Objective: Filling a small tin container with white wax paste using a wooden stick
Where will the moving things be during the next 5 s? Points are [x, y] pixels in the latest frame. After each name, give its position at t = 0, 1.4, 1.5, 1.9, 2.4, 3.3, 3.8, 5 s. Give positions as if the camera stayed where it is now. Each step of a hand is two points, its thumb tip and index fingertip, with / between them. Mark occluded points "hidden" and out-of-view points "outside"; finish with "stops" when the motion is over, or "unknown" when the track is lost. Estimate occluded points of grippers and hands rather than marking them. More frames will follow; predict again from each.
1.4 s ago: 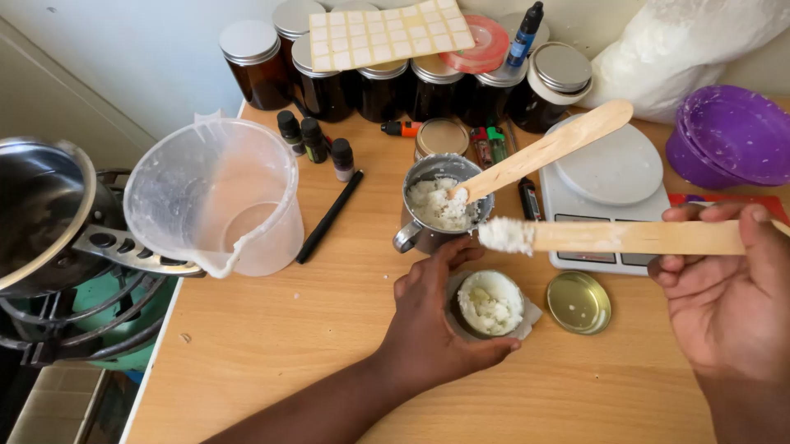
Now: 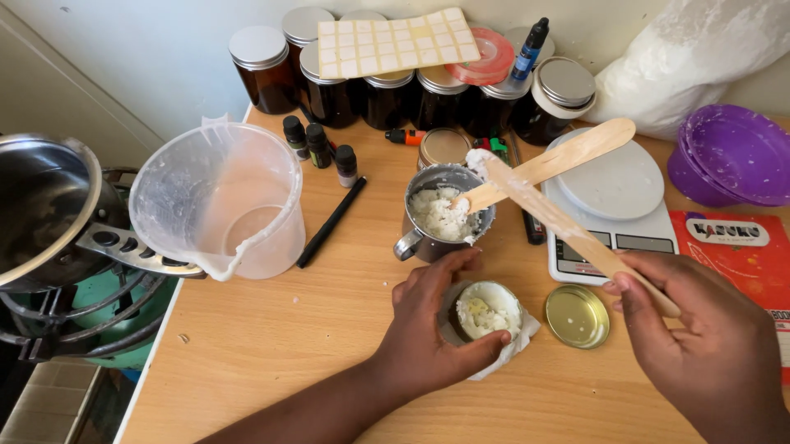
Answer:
wax-smeared wooden stick: [575, 234] [551, 256] [542, 256] [557, 243] [649, 261] [630, 327] [618, 332] [609, 340]
left hand: [503, 345]/[475, 256] [494, 334]/[468, 245] [496, 332]/[467, 245] [490, 329]/[462, 266] [501, 356]/[471, 272] [487, 340]/[473, 271] [492, 338]/[473, 272] [490, 336]/[470, 250]
right hand: [625, 279]/[619, 258] [608, 289]/[598, 268] [610, 291]/[598, 268] [619, 280]/[604, 253] [755, 263]/[747, 257] [698, 328]/[702, 318] [677, 347]/[686, 336] [663, 371]/[664, 353]

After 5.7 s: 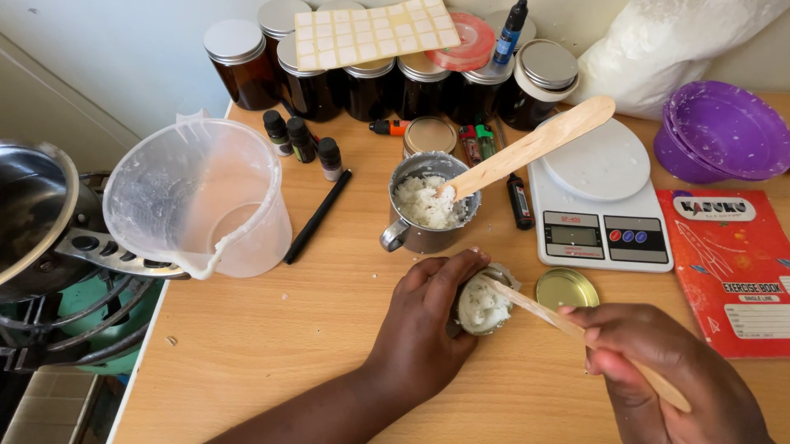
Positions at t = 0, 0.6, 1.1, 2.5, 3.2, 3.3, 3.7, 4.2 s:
wax-smeared wooden stick: [578, 335] [572, 271] [593, 257] [570, 244] [588, 243] [631, 228] [616, 319] [596, 330]
small round wax container: [481, 301] [471, 292] [468, 288] [471, 292] stops
left hand: [475, 325]/[480, 252] [480, 321]/[459, 243] [482, 321]/[445, 236] [484, 327]/[455, 241] [484, 325]/[457, 242] [482, 328]/[456, 243] [488, 320]/[460, 244] [488, 321]/[464, 247]
right hand: [606, 349]/[587, 341] [630, 236]/[619, 244] [660, 226]/[645, 232] [625, 279]/[616, 254] [651, 282]/[638, 255] [729, 265]/[703, 237] [661, 339]/[623, 321] [651, 368]/[604, 338]

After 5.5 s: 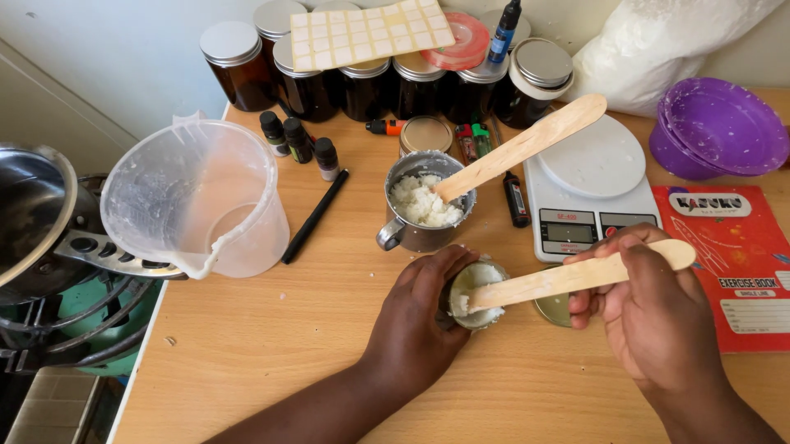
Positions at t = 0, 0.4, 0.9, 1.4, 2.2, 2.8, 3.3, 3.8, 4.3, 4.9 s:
wax-smeared wooden stick: [575, 276] [602, 253] [540, 264] [548, 259] [574, 237] [590, 238] [588, 241] [582, 232] [597, 210] [612, 167]
small round wax container: [474, 295] [464, 284] stops
left hand: [476, 317]/[464, 249] [475, 315]/[444, 236] [477, 313]/[445, 235] [473, 312]/[444, 235] [494, 328]/[447, 245] [411, 237]/[382, 216] [399, 234]/[379, 217] [404, 197]/[413, 127] [408, 193]/[387, 137] [440, 306]/[420, 232]
right hand: [622, 249]/[613, 253] [674, 218]/[647, 233] [577, 299]/[565, 283] [599, 315]/[596, 301] [630, 268]/[632, 254] [650, 262]/[648, 255] [643, 262]/[644, 250] [635, 256]/[632, 243] [662, 228]/[686, 200] [684, 157]/[692, 156]

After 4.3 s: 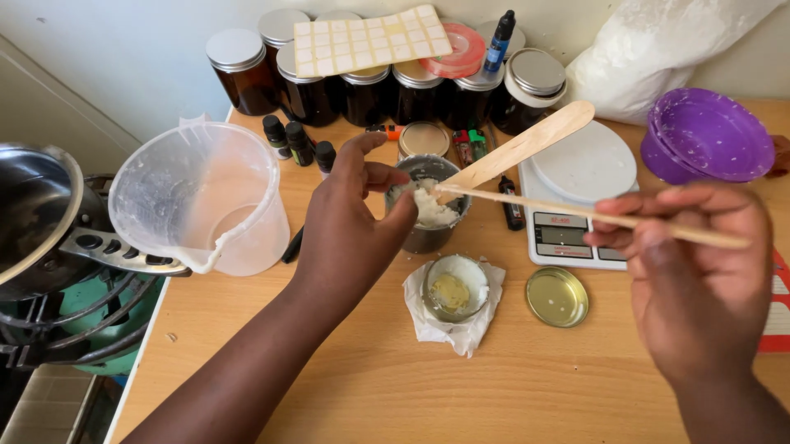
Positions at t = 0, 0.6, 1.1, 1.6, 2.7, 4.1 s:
wax-smeared wooden stick: [586, 213] [601, 173] [617, 270] [592, 304] [529, 327] [558, 282]
left hand: [406, 196]/[386, 142] [436, 306]/[417, 235] [474, 322]/[428, 262] [479, 317]/[455, 257] [475, 315]/[457, 251] [478, 322]/[463, 251]
right hand: [647, 231]/[670, 204] [668, 164]/[676, 163] [720, 281]/[711, 267] [629, 316]/[610, 295] [551, 338]/[538, 326] [624, 258]/[595, 264]

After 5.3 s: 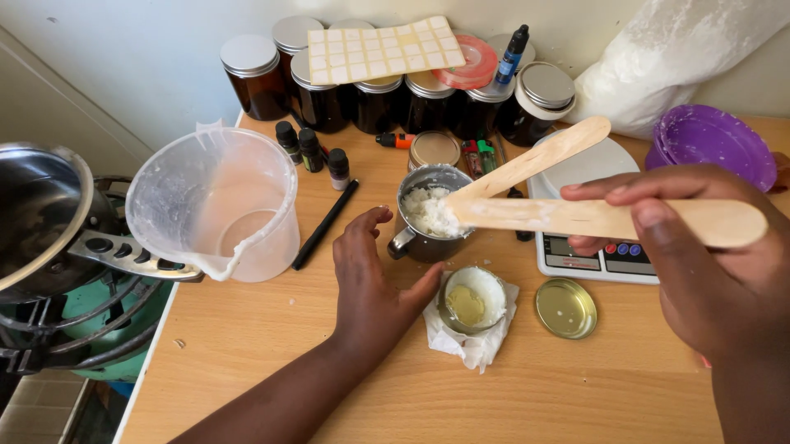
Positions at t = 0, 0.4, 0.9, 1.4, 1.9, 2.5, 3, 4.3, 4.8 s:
wax-smeared wooden stick: [602, 218] [580, 203] [536, 241] [522, 248] [532, 250] [421, 124] [390, 108] [402, 114] [411, 115]
wide wooden stick: [528, 164] [528, 164] [528, 164] [528, 164] [528, 164] [527, 162] [565, 138] [530, 158] [545, 145]
left hand: [440, 269]/[387, 212] [440, 270]/[390, 212] [429, 253]/[388, 213] [416, 245]/[383, 213] [442, 255]/[394, 201] [464, 61]/[459, 25] [417, 12]/[411, 25] outside/[384, 15] [420, 3]/[416, 18]
right hand: [649, 200]/[618, 205] [612, 187]/[587, 188] [566, 275]/[568, 241] [565, 292]/[550, 283] [569, 281]/[561, 252] [546, 133]/[547, 125] [597, 96]/[568, 107] [569, 119]/[554, 126] [588, 104]/[569, 118]

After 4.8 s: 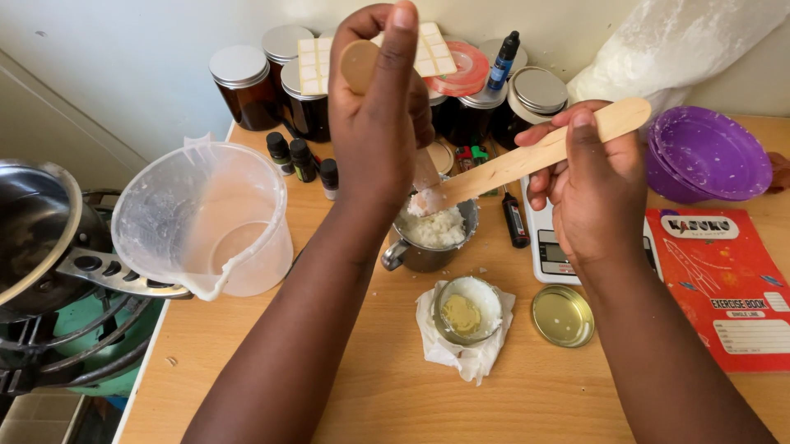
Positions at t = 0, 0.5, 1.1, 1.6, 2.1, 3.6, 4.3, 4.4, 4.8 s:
wax-smeared wooden stick: [399, 132] [391, 131] [405, 143] [392, 139] [380, 131] [404, 137] [402, 137] [405, 140] [405, 143]
wide wooden stick: [538, 154] [532, 161] [552, 164] [551, 170] [571, 163] [565, 153] [564, 157] [561, 158] [541, 174]
left hand: [403, 21]/[401, 34] [360, 15]/[367, 41] [404, 17]/[407, 52] [347, 23]/[374, 55] [355, 10]/[368, 48] [389, 12]/[401, 58] [377, 13]/[395, 68] [378, 12]/[399, 70] [358, 21]/[391, 86]
right hand: [580, 115]/[561, 128] [564, 132]/[555, 135] [589, 136]/[571, 140] [582, 140]/[561, 146] [611, 124]/[589, 137] [601, 123]/[586, 129] [577, 127]/[579, 138] [566, 127]/[569, 141] [545, 144]/[524, 162]

